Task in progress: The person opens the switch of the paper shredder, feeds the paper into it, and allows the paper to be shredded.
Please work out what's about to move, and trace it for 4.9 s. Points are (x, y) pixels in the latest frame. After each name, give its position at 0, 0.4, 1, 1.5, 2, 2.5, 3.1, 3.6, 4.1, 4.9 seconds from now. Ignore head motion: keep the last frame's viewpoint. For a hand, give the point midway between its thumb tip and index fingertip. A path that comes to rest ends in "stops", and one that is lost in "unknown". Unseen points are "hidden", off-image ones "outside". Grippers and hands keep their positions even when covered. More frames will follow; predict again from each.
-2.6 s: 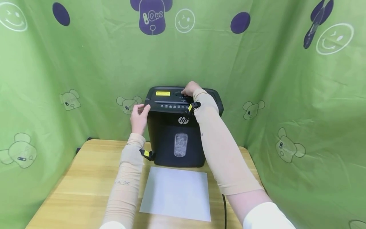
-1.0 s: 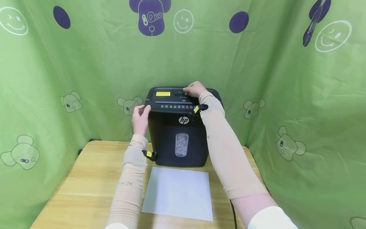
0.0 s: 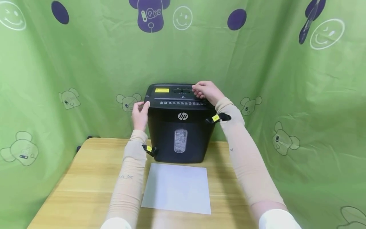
white sheet of paper: (178, 188) (178, 188) (178, 188) (178, 188) (178, 188) (178, 188) (178, 186) (178, 185) (176, 176) (171, 163)
left hand: (157, 102) (156, 102) (156, 102) (156, 102) (156, 121) (152, 144) (147, 160) (147, 165) (148, 167) (160, 166)
right hand: (201, 89) (214, 97) (226, 128) (219, 150) (217, 160) (213, 165) (211, 169) (212, 170) (212, 168) (210, 165)

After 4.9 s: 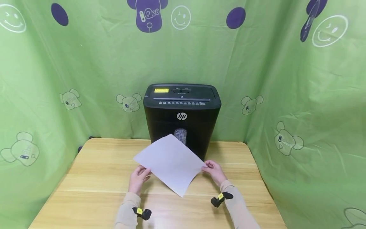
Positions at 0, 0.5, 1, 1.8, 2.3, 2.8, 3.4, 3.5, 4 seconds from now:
white sheet of paper: (170, 164) (170, 155) (171, 157) (174, 157) (174, 165) (174, 158) (178, 149) (179, 147) (182, 129)
left hand: (159, 166) (157, 159) (158, 153) (163, 154) (163, 155) (161, 153) (163, 145) (163, 143) (164, 127)
right hand: (211, 166) (208, 167) (203, 167) (206, 156) (205, 160) (208, 157) (213, 147) (214, 145) (220, 130)

